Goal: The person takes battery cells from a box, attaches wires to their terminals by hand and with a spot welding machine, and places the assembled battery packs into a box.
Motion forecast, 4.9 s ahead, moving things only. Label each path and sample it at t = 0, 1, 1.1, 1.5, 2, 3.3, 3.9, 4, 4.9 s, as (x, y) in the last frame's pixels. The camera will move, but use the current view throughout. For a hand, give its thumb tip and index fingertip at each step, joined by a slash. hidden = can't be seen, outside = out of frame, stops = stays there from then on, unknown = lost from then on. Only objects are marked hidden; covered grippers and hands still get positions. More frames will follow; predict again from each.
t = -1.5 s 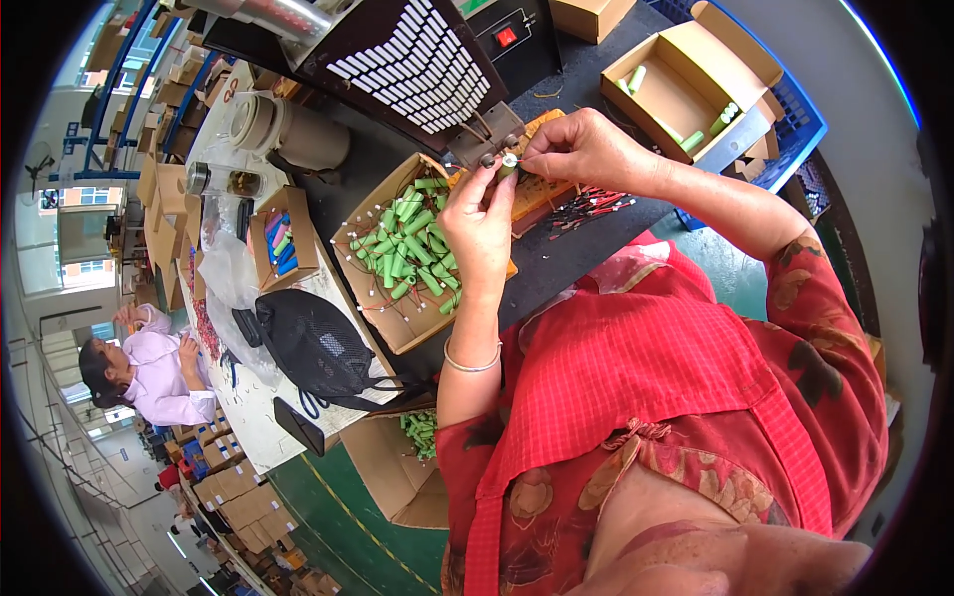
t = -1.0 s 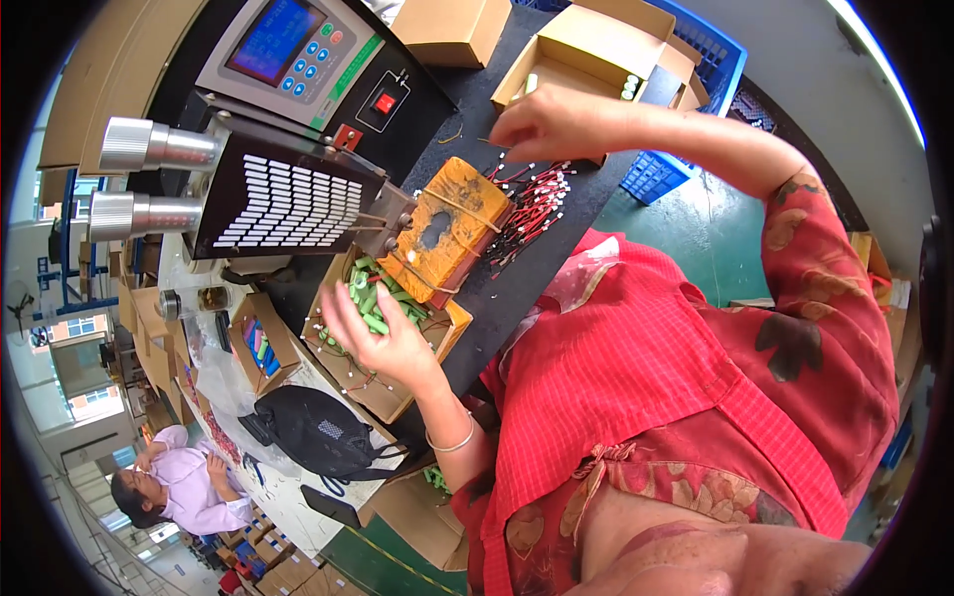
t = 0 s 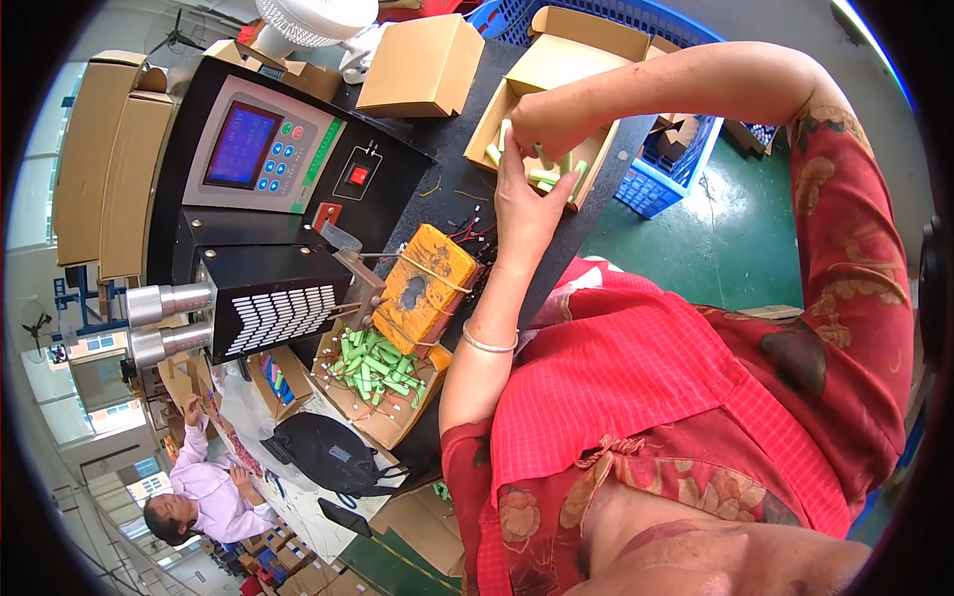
bunch of green battery cells: (543, 177) (522, 222) (527, 236) (540, 254) (543, 257) (577, 316) (465, 333) (471, 334) (409, 295)
red and black connector wire: hidden hidden hidden hidden hidden hidden (520, 312) (515, 314) (412, 267)
left hand: (574, 175)/(515, 128) (529, 214)/(522, 198) (540, 230)/(526, 210) (536, 232)/(536, 221) (528, 244)/(529, 224) (596, 337)/(592, 305) (472, 336)/(460, 314) (477, 337)/(465, 314) (415, 294)/(397, 291)
right hand: (550, 158)/(540, 162) (543, 172)/(554, 156) (543, 172)/(555, 158) (549, 180)/(552, 163) (551, 236)/(542, 220) (498, 202)/(495, 193) (537, 312)/(540, 307) (536, 326)/(534, 319) (414, 277)/(430, 276)

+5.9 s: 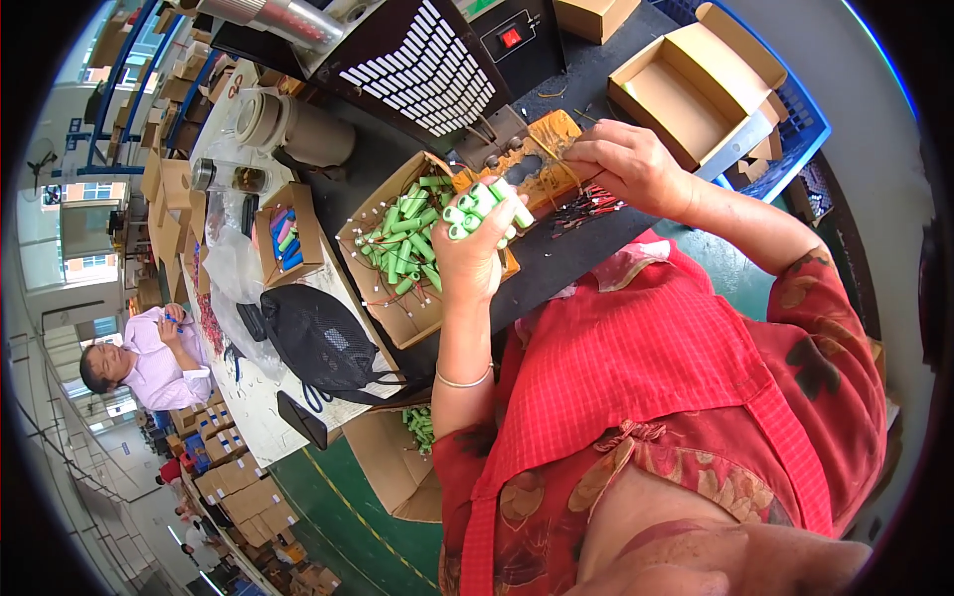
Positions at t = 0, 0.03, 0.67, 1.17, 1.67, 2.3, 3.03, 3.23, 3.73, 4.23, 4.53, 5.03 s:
bunch of green battery cells: (484, 210) (484, 205) (490, 190) (413, 244) (499, 213) (529, 217) (506, 190) (505, 182) (522, 238) (479, 213) (498, 195) (478, 204)
red and black connector wire: (559, 161) (554, 157) (519, 159) hidden hidden hidden hidden hidden hidden hidden hidden hidden
red and black connector wire: hidden hidden hidden hidden (600, 116) (576, 205) (542, 160) (538, 154) (547, 172) (557, 191) (529, 165) (523, 157)
left hand: (506, 203)/(493, 180) (510, 198)/(494, 178) (515, 178)/(495, 178) (438, 216)/(415, 211) (517, 195)/(502, 180) (561, 213)/(546, 185) (527, 181)/(507, 166) (520, 174)/(505, 162) (506, 214)/(521, 199) (499, 206)/(488, 182) (517, 183)/(498, 168) (494, 187)/(476, 181)
right hand: (582, 174)/(575, 166) (576, 167)/(571, 159) (535, 168)/(530, 156) (616, 145)/(622, 139) (614, 120)/(617, 120) (592, 209)/(580, 199) (553, 160)/(560, 171) (543, 157)/(552, 167) (565, 220)/(562, 215) (574, 190)/(573, 185) (544, 164)/(547, 172) (548, 126)/(544, 136)

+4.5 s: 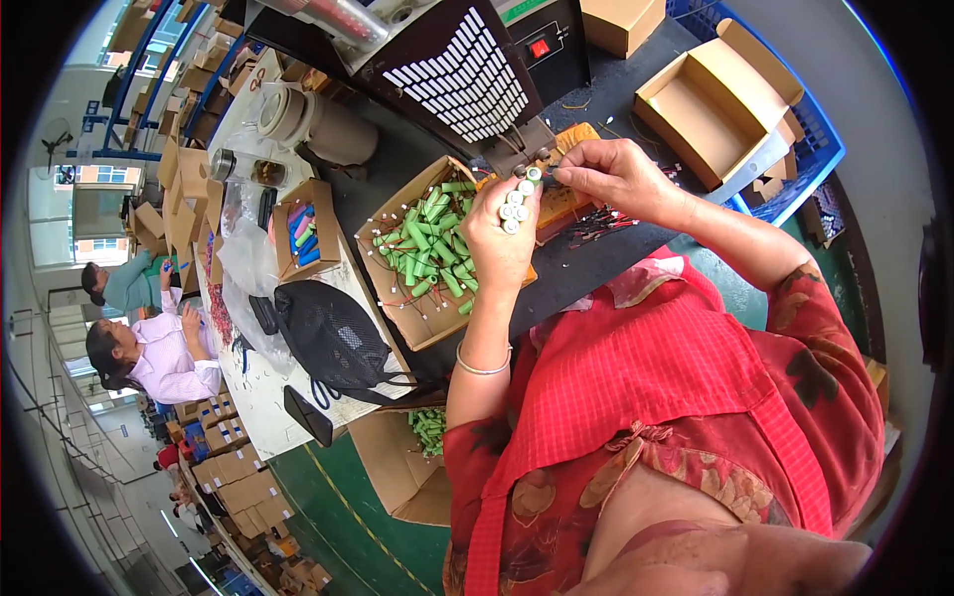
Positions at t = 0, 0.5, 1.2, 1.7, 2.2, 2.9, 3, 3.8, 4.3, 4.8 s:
bunch of green battery cells: (517, 203) (498, 210) (471, 255) (531, 233) (543, 213) (524, 189) (525, 185) (516, 196) (458, 210) (432, 275)
red and black connector wire: hidden hidden (609, 146) (628, 136) (616, 222) (548, 168) (549, 169) (549, 170) hidden hidden
left hand: (536, 192)/(519, 176) (514, 194)/(496, 187) (487, 239)/(474, 218) (551, 221)/(538, 201) (573, 200)/(557, 183) (545, 186)/(529, 172) (544, 182)/(530, 172) (544, 189)/(524, 172) (491, 196)/(471, 186) (443, 261)/(436, 244)
right hand: (563, 174)/(566, 182) (569, 138)/(564, 148) (649, 163)/(649, 163) (659, 143)/(653, 138) (639, 237)/(631, 219) (554, 172)/(563, 185) (554, 170)/(562, 181) (559, 174)/(564, 184) (583, 125)/(581, 130) (630, 151)/(632, 151)

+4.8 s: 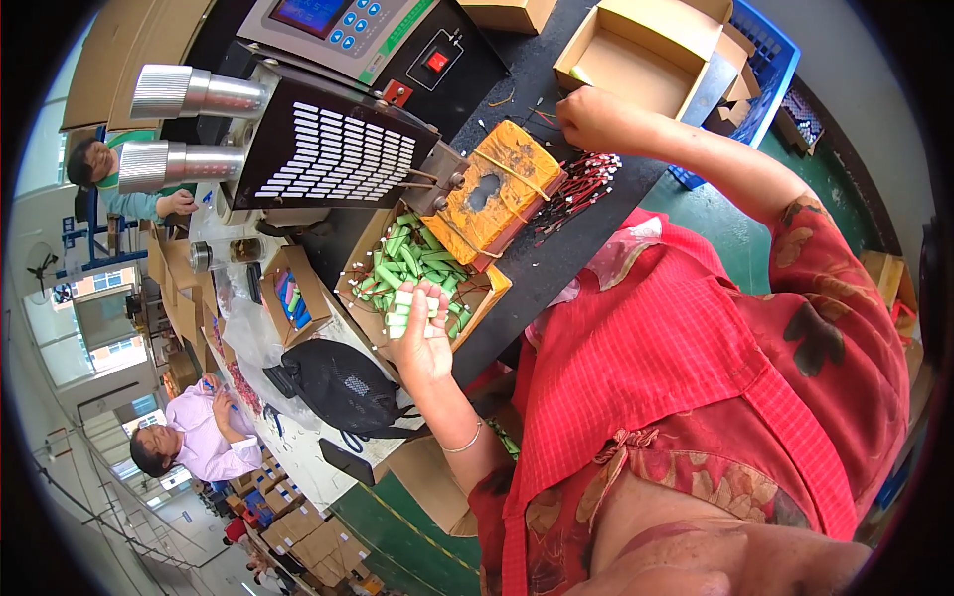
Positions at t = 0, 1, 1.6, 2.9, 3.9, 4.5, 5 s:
bunch of green battery cells: (410, 311) (467, 214) (467, 208) (460, 209) (467, 204) (394, 270) (407, 294)
red and black connector wire: (547, 115) (496, 178) (507, 196) (491, 175) (483, 157) hidden hidden
left hand: (415, 296)/(406, 279) (491, 202)/(472, 190) (485, 196)/(468, 188) (478, 197)/(468, 187) (483, 191)/(472, 189) (412, 252)/(397, 240) (421, 277)/(414, 258)
right hand: (572, 128)/(575, 127) (508, 179)/(522, 187) (522, 191)/(527, 196) (514, 170)/(511, 162) (485, 157)/(480, 145) (552, 108)/(547, 103) (554, 113)/(560, 108)

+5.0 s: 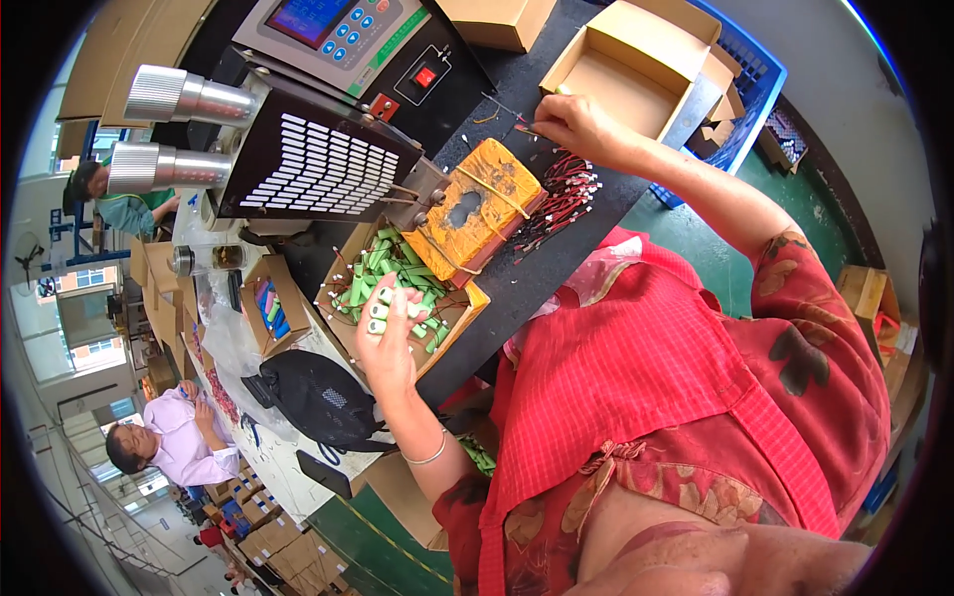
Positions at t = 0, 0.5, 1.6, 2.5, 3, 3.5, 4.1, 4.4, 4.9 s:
bunch of green battery cells: (386, 310) (469, 239) (447, 233) (444, 229) (376, 285) (382, 312) (447, 223) (449, 223) (448, 234)
red and black connector wire: (525, 125) (544, 230) (488, 212) (463, 196) hidden hidden hidden hidden hidden
red and black connector wire: hidden hidden hidden hidden hidden (478, 119) (499, 131) (489, 129) (504, 141)
left hand: (400, 293)/(394, 274) (497, 221)/(477, 198) (469, 222)/(454, 208) (463, 216)/(447, 205) (395, 259)/(368, 245) (393, 298)/(381, 282) (463, 213)/(449, 203) (465, 212)/(449, 204) (463, 223)/(446, 212)
right hand: (537, 131)/(543, 126) (563, 235)/(560, 232) (504, 204)/(506, 208) (483, 194)/(477, 191) (512, 106)/(503, 101) (511, 121)/(511, 119) (476, 174)/(478, 173) (463, 187)/(468, 185) (498, 162)/(496, 157)

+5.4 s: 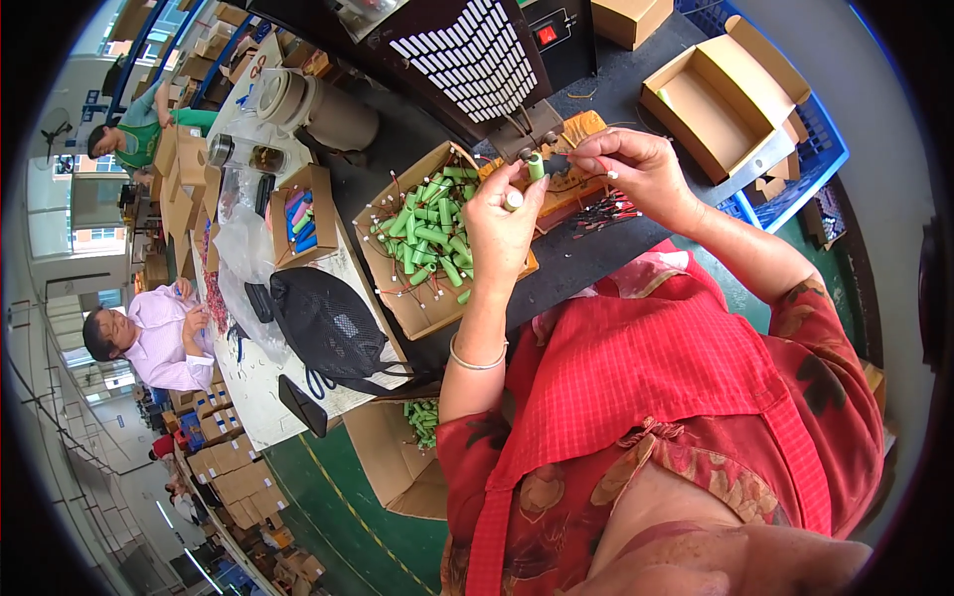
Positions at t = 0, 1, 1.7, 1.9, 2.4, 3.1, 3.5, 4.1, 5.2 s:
bunch of green battery cells: (522, 183) (407, 232) (478, 217) (540, 194) (532, 184) (532, 181) (542, 164) (539, 187) (535, 157)
red and black connector wire: hidden (616, 135) (618, 116) (618, 129) (608, 201) (566, 166) (560, 156) (580, 205) (555, 145)
left hand: (543, 184)/(528, 168) (431, 217)/(405, 199) (495, 221)/(479, 191) (559, 200)/(544, 170) (556, 181)/(540, 161) (548, 186)/(531, 169) (548, 174)/(534, 157) (547, 191)/(541, 175) (538, 169)/(528, 156)
right hand: (588, 164)/(580, 159) (639, 139)/(641, 134) (639, 124)/(639, 125) (642, 142)/(639, 149) (636, 192)/(629, 221) (583, 169)/(585, 174) (570, 161)/(574, 167) (605, 215)/(599, 207) (558, 149)/(562, 162)

